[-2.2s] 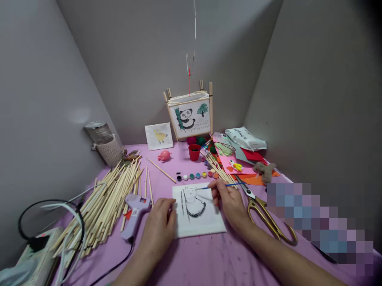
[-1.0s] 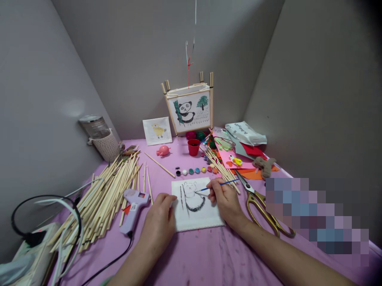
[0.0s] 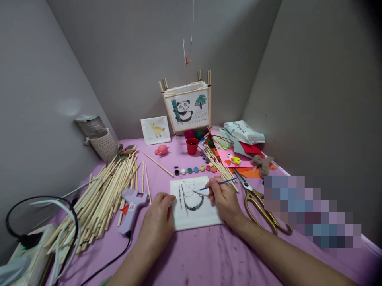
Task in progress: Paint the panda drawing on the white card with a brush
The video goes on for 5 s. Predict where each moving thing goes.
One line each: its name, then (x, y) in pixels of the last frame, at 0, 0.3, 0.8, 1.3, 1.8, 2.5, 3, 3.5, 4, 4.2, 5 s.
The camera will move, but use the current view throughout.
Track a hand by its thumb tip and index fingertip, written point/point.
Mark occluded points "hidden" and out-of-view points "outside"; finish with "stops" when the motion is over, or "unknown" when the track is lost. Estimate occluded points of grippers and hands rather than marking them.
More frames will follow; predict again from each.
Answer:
thin blue paintbrush: (215, 184) (216, 185) (217, 186) (219, 186) (220, 186) (218, 187) (220, 188) (222, 188) (223, 188) (222, 188) (217, 189)
right hand: (211, 179)/(207, 190) (212, 179)/(208, 189) (214, 179)/(210, 189) (217, 180)/(213, 190) (217, 181)/(213, 190) (216, 183)/(213, 190) (217, 184)/(214, 192) (219, 184)/(216, 194) (220, 183)/(216, 193) (220, 183)/(216, 192) (214, 185)/(211, 193)

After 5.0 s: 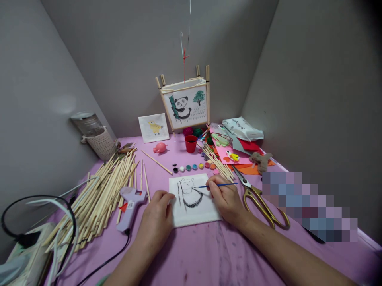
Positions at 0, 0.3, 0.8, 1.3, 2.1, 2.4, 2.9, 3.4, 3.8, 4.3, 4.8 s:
thin blue paintbrush: (215, 186) (213, 186) (216, 186) (219, 185) (217, 186) (218, 185) (220, 185) (221, 184) (221, 184) (220, 181) (217, 175)
right hand: (212, 182)/(209, 190) (210, 182)/(206, 190) (213, 182)/(209, 192) (216, 181)/(212, 190) (213, 181)/(211, 191) (215, 181)/(212, 192) (217, 180)/(215, 191) (219, 179)/(216, 189) (219, 179)/(216, 189) (217, 177)/(216, 184) (219, 170)/(217, 171)

